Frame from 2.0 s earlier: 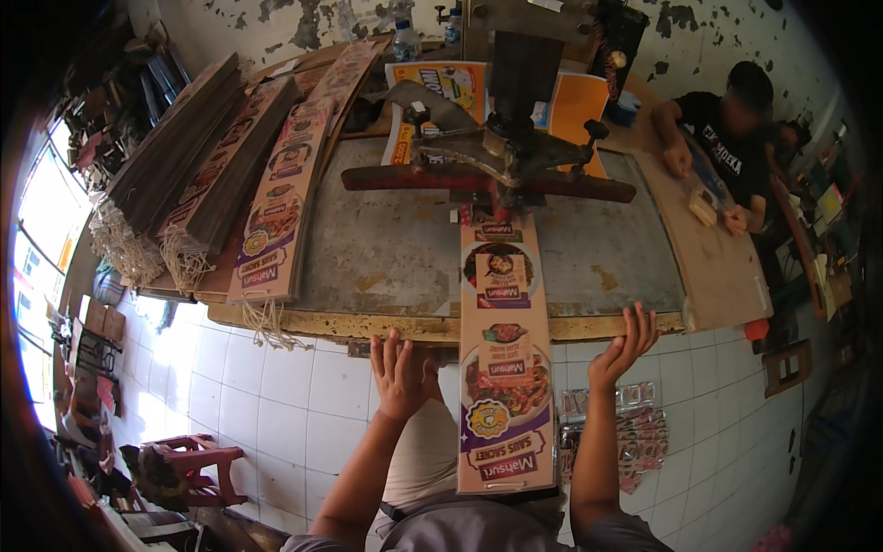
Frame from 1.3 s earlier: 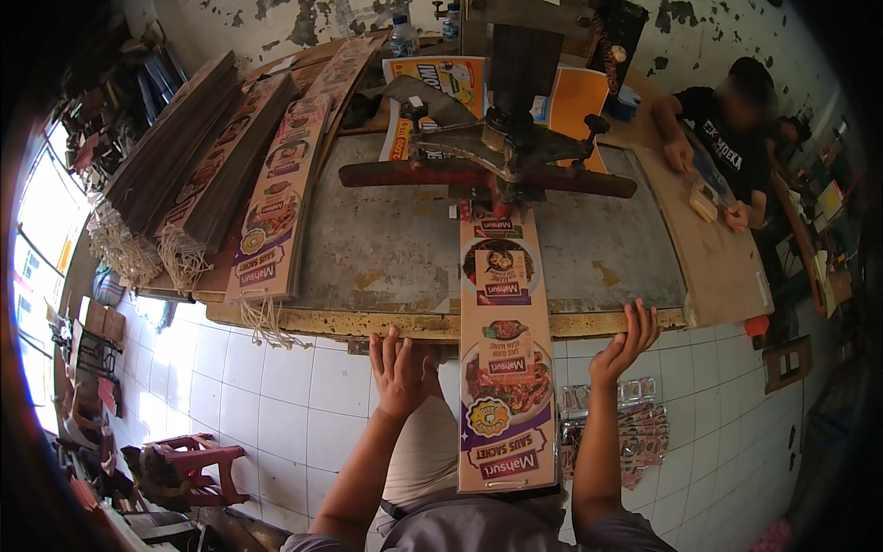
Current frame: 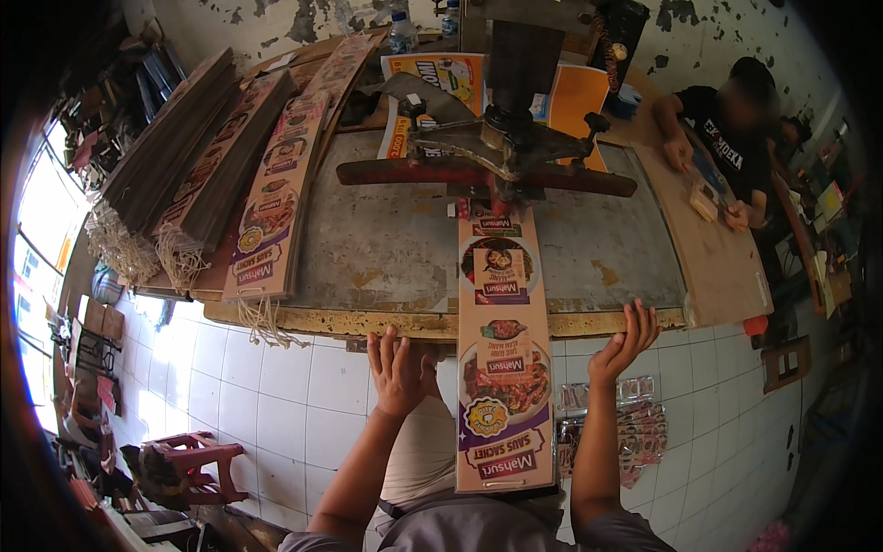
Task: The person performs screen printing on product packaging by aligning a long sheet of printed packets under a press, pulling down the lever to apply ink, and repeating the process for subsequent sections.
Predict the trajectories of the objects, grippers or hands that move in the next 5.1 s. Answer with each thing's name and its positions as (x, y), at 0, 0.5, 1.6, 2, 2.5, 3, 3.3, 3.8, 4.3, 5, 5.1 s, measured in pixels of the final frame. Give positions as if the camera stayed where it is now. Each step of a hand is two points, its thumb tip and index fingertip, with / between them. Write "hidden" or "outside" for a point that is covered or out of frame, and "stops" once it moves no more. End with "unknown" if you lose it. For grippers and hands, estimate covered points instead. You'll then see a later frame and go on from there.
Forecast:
long printed Mahsuri sachet hanger strip: (502, 327) (502, 327) (506, 323) (504, 314) (504, 281) (500, 279) stops
left hand: (423, 358)/(402, 337) (423, 358)/(401, 337) (449, 412)/(443, 376) (469, 441)/(476, 412) (454, 376)/(437, 333) (467, 350)/(464, 299) (464, 344)/(462, 293) stops
right hand: (621, 335)/(626, 305) (621, 335)/(628, 305) (533, 356)/(533, 316) (512, 363)/(521, 314) (508, 303)/(516, 255) (517, 295)/(524, 254) (535, 318)/(539, 276) (531, 317)/(538, 276) (528, 317)/(538, 275) (538, 316)/(543, 274) (566, 301)/(571, 267)

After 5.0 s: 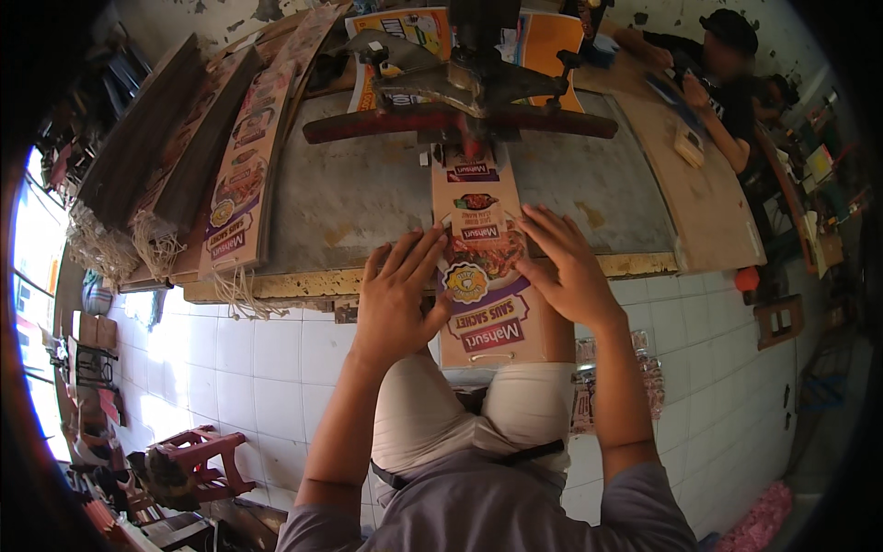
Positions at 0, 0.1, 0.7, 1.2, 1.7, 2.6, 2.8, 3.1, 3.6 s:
small wooden block: (688, 150) (688, 150) (684, 149) (681, 157) (552, 236) (467, 177) (464, 174) stops
right hand: (522, 263)/(524, 219) (551, 247)/(553, 211) (689, 164)/(698, 145) (682, 171)/(686, 153) (570, 293)/(567, 256) (490, 210)/(474, 176) (490, 212)/(475, 177) (484, 208)/(480, 177) (486, 208)/(483, 178)

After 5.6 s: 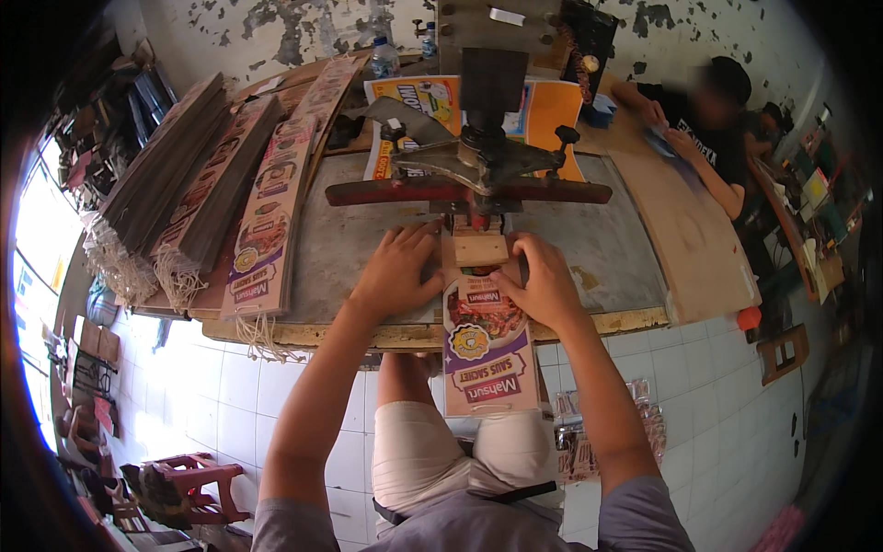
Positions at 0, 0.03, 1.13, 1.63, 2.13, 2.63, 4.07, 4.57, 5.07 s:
small wooden block: (480, 248) (481, 248) (689, 210) stops
left hand: (438, 273)/(431, 250) (439, 276)/(432, 255) (388, 362)/(360, 333) (386, 355)/(359, 338) (381, 354)/(359, 339) (383, 352)/(360, 338) outside unknown
right hand: (499, 277)/(515, 247) (499, 276)/(515, 245) (693, 224)/(701, 211) (691, 227)/(699, 214) (592, 324)/(588, 305) unknown

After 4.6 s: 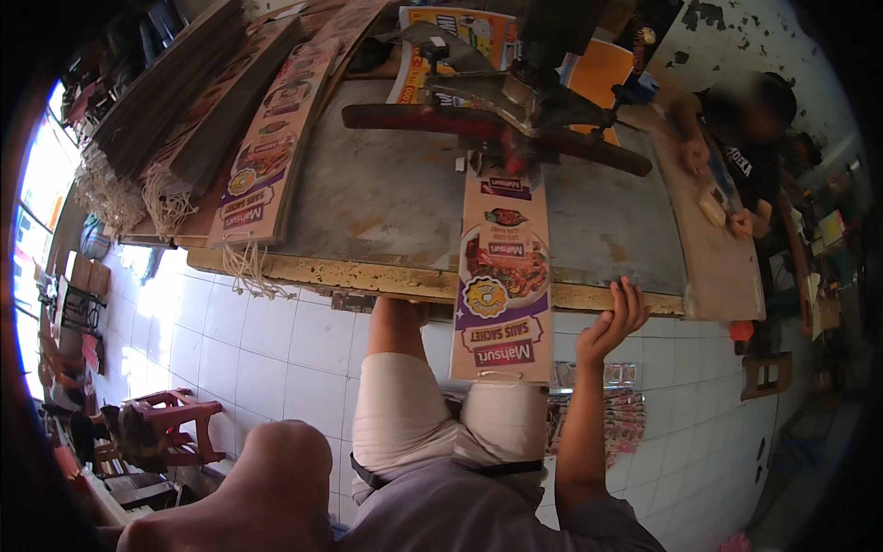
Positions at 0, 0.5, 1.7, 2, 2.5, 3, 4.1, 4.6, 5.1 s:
right hand: (610, 315)/(613, 283) (608, 315)/(612, 284) (608, 317)/(614, 286) (607, 317)/(614, 287) (607, 317)/(614, 286) (602, 328)/(612, 291) (495, 386)/(516, 327) (501, 384)/(521, 324) (500, 373)/(522, 313)

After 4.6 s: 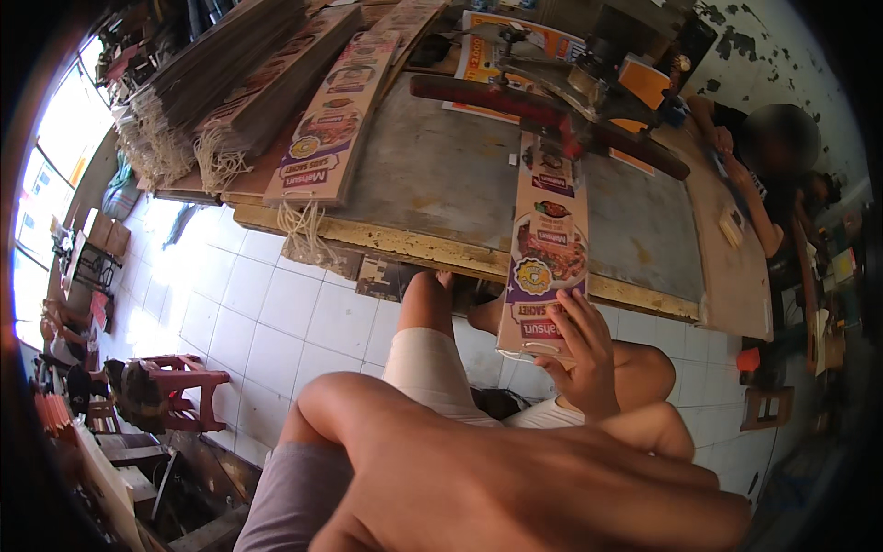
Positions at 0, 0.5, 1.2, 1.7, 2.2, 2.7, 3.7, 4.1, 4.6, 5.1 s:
long printed Mahsuri sachet hanger strip: (549, 235) (548, 231) (544, 232) (542, 238) (550, 222) (541, 194) (549, 201) (549, 202) (556, 202) (558, 202)
left hand: outside (408, 98)/(424, 87) (469, 107)/(465, 93) (461, 104)/(471, 93) (482, 89)/(494, 78) (448, 78)/(447, 74) (512, 243)/(513, 199) stops
right hand: (530, 364)/(553, 309) (530, 354)/(554, 300) (522, 373)/(542, 316) (544, 360)/(559, 305) (543, 318)/(563, 266) (524, 300)/(550, 248) (538, 279)/(562, 236) (536, 278)/(562, 236) (566, 255)/(579, 218) (562, 255)/(577, 218)

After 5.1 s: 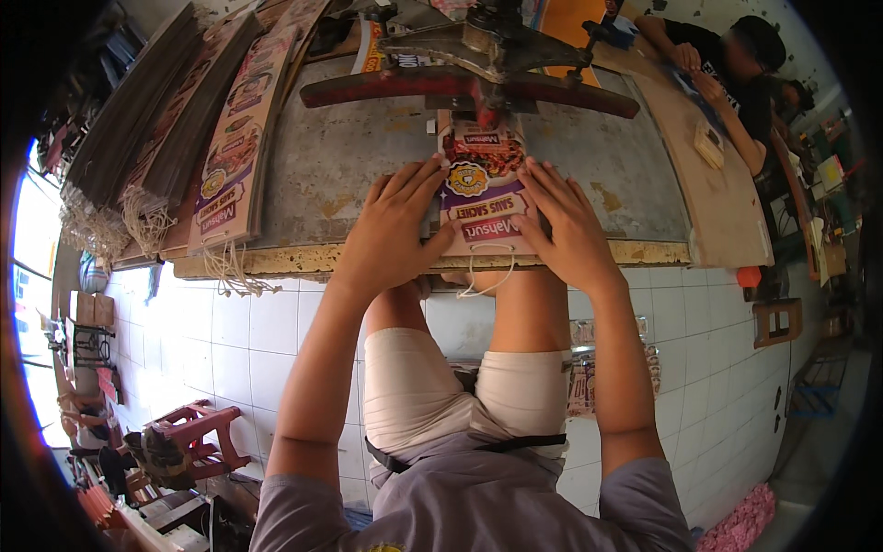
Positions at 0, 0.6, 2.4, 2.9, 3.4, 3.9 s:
long printed Mahsuri sachet hanger strip: (483, 166) (495, 161) (468, 141) stops
small wooden block: (708, 146) (708, 146) (699, 158) (573, 205) (490, 164) (482, 142)
left hand: (448, 224)/(440, 169) (445, 224)/(438, 167) (497, 278)/(525, 243) stops
right hand: (516, 219)/(527, 172) (511, 223)/(525, 173) (704, 172)/(710, 153) (602, 268)/(597, 223) (503, 214)/(489, 175) (493, 183)/(484, 148)

